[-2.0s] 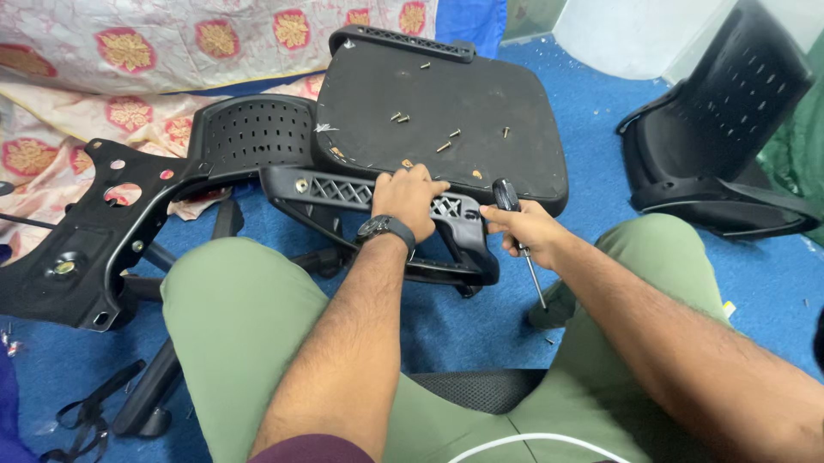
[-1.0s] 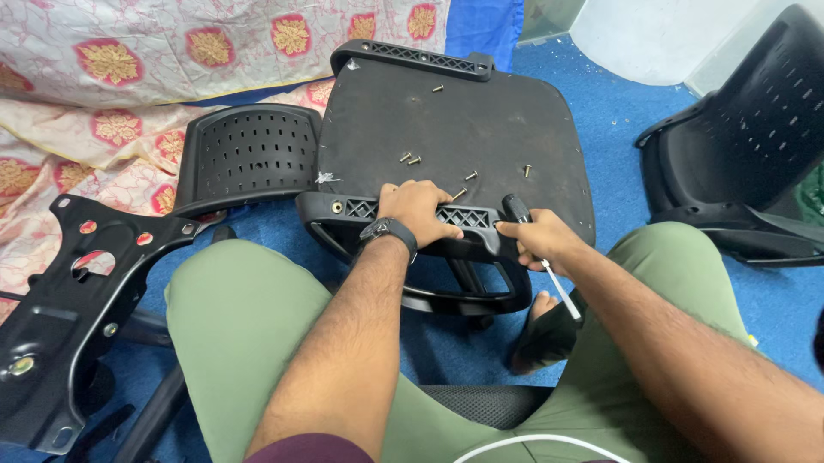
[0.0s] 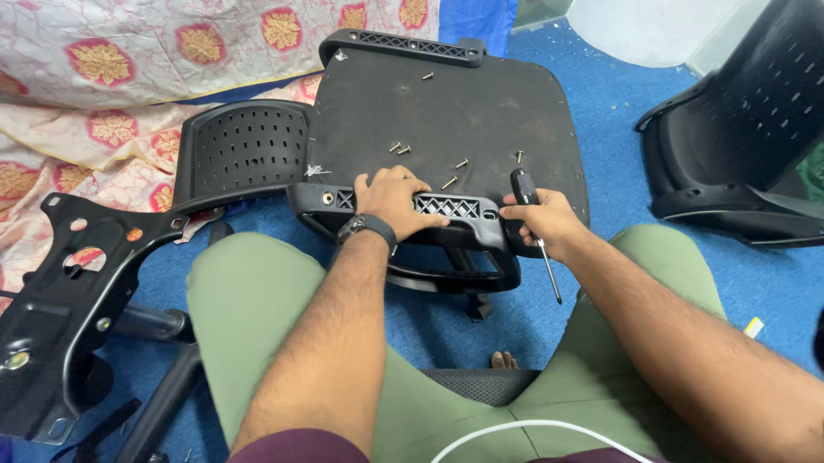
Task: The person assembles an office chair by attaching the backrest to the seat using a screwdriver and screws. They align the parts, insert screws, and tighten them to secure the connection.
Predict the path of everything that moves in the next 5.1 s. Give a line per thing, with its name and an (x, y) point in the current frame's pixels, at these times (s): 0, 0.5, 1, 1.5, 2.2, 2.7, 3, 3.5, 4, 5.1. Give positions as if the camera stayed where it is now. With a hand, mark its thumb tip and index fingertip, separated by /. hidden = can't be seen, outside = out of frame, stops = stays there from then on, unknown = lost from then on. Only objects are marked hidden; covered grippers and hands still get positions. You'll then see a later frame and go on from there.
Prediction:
small metal screw: (449, 183) (457, 175) (502, 177) (499, 195) (496, 194) (502, 200) (502, 198) (500, 202) (505, 202) (498, 200)
left hand: (445, 227)/(427, 194) (453, 190)/(443, 180) (495, 191)/(495, 187) (478, 187)/(467, 209) (388, 191)/(393, 211) (400, 196)/(388, 214) (409, 208)/(392, 212) (432, 211)/(425, 242) (436, 210)/(428, 228) (426, 205)/(417, 224)
right hand: (502, 213)/(506, 205) (508, 206)/(512, 208) (508, 193)/(506, 192) (511, 198)/(512, 198) (510, 197)/(510, 195) (514, 204)/(516, 202) (515, 202)/(515, 200) (512, 203)/(515, 200) (514, 203)/(518, 201) (503, 206)/(510, 200)

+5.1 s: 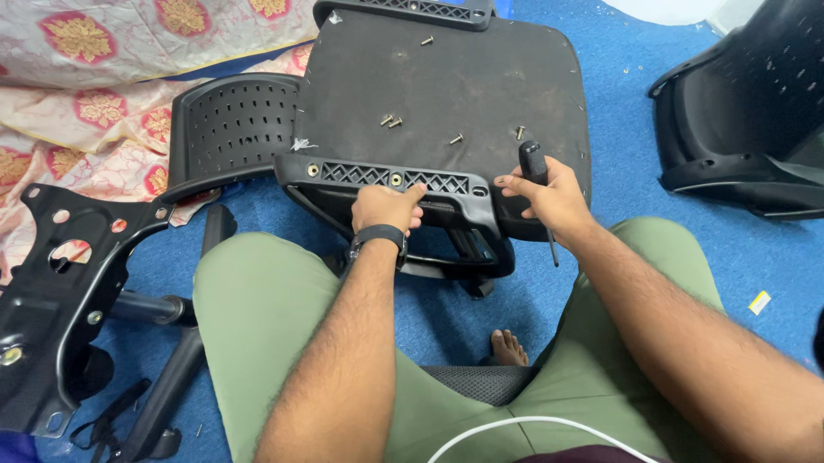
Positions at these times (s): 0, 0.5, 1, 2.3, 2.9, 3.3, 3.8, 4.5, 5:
black-handled screwdriver: (541, 199) (535, 202) (527, 203) (524, 202) (511, 203) (492, 192) (485, 193) (486, 190) (474, 192)
black plastic lattice armrest: (393, 190) (390, 207) (389, 206) (387, 208) (376, 204) stops
small metal screw: (500, 183) (490, 188) (484, 190) (487, 195) (476, 206) (463, 208) (461, 210) (463, 209) (456, 210)
black padded chair seat: (442, 105) (442, 105) (439, 121) (425, 128) (432, 124) stops
left hand: (425, 184)/(416, 205) (412, 207)/(417, 237) (414, 208)/(401, 205) (425, 213)/(402, 205) (414, 207)/(382, 198) stops
right hand: (508, 182)/(515, 176) (500, 187)/(504, 181) (494, 190)/(496, 185) (500, 187)/(499, 186) (481, 197)/(484, 198) (470, 209)/(472, 204) (469, 213)/(469, 208) (474, 212)/(472, 205) (461, 213)/(470, 208)

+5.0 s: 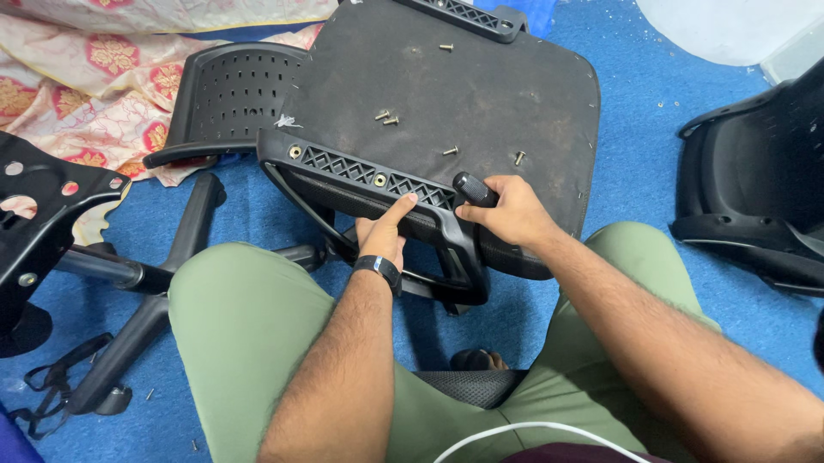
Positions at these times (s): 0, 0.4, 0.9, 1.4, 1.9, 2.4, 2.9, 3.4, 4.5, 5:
black-handled screwdriver: (479, 193) (485, 193) (506, 132) (492, 123) (487, 127) (494, 123) (482, 123) (476, 130) (488, 127) (485, 124)
black plastic lattice armrest: (376, 190) (376, 189) (359, 171) stops
small metal screw: (460, 210) (457, 207) (445, 184) stops
black padded chair seat: (442, 118) (440, 119) (426, 105) (415, 108) stops
left hand: (413, 201)/(385, 189) (413, 196)/(380, 191) (439, 192)/(377, 203) (434, 189)/(371, 203) (438, 191)/(370, 202) (440, 191)/(372, 199) (439, 192)/(371, 200) (440, 193)/(371, 202) (424, 182)/(382, 196) (437, 189)/(381, 200)
right hand: (462, 212)/(472, 208) (461, 211)/(471, 213) (496, 150)/(516, 79) (491, 126)/(536, 62) (483, 131)/(516, 67) (491, 122)/(536, 55) (484, 123)/(510, 63) (478, 127)/(503, 85) (497, 119)/(528, 82) (495, 115)/(523, 80)

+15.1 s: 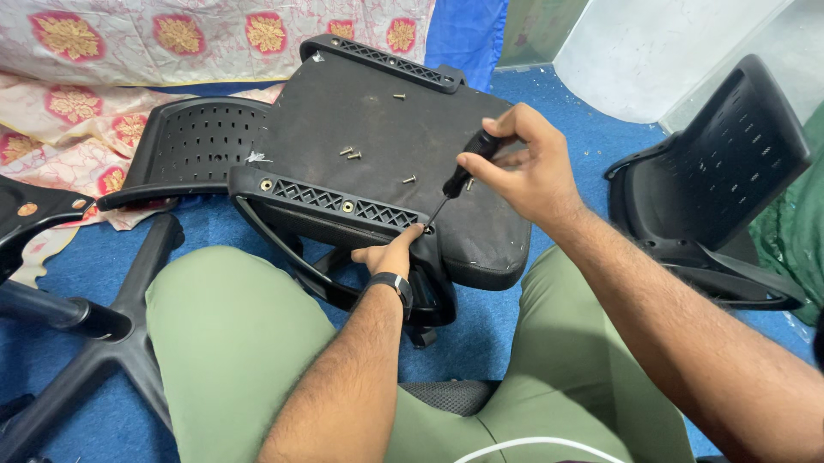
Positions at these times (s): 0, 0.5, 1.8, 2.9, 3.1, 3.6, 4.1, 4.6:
left hand: (420, 228)/(363, 246) (420, 228)/(363, 246) (419, 228)/(363, 247) (386, 211)/(361, 245) (390, 212)/(361, 243) (416, 225)/(368, 242) stops

